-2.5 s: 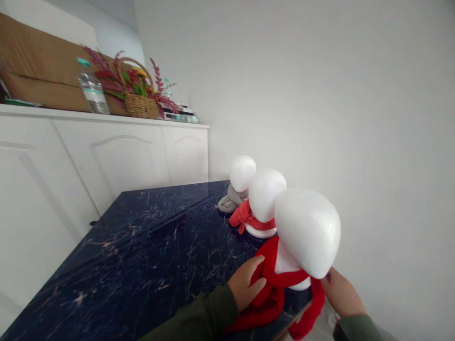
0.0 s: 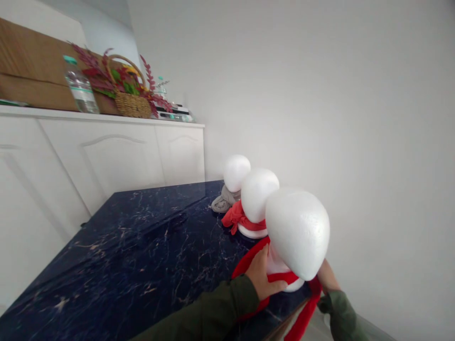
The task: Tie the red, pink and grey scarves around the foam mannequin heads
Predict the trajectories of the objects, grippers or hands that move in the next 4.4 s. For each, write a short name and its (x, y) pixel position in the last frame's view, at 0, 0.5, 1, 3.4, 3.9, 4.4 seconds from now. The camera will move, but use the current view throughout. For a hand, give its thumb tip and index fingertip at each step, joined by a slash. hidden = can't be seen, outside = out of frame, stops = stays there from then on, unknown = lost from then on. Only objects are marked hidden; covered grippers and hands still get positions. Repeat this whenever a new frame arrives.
white foam mannequin head: (296, 237) (282, 243) (172, 228) (178, 212) (139, 206) (74, 197)
red scarf: (259, 270) (239, 283) (215, 299) (89, 252) stops
left hand: (283, 286)/(272, 244) (251, 281)/(239, 245) (167, 256)/(163, 241) unknown

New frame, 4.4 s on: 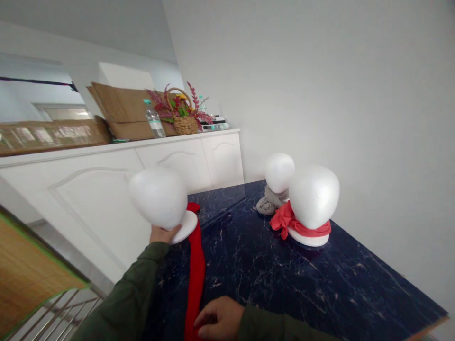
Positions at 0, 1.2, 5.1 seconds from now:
white foam mannequin head: (161, 202) (158, 210) (158, 210)
white foam mannequin head: (314, 202) (314, 202) (214, 251)
left hand: (182, 225)/(168, 216) (221, 258)/(224, 252) (216, 280)/(217, 256)
right hand: (199, 340)/(192, 331) (332, 220)/(336, 218) (260, 295)/(251, 259)

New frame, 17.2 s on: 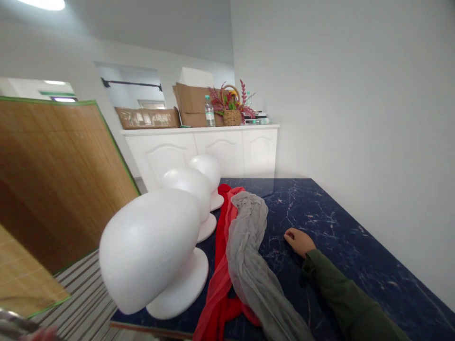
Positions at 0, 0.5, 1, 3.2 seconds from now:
white foam mannequin head: (155, 251) (186, 234) (223, 213) (289, 220)
grey scarf: (249, 260) (249, 260) (249, 260) (253, 235)
right hand: (287, 236)/(286, 239) (287, 237)/(286, 238) (292, 241)/(285, 226) (239, 258)/(244, 242)

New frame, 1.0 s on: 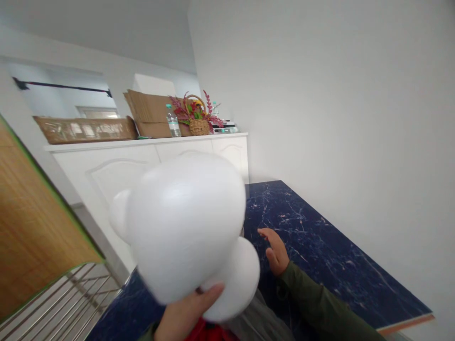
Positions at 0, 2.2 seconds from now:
white foam mannequin head: (192, 232) (260, 227)
grey scarf: (255, 317) (219, 250)
left hand: (224, 271)/(216, 250) (216, 223)/(221, 227)
right hand: (267, 247)/(259, 232) (216, 279)/(220, 258)

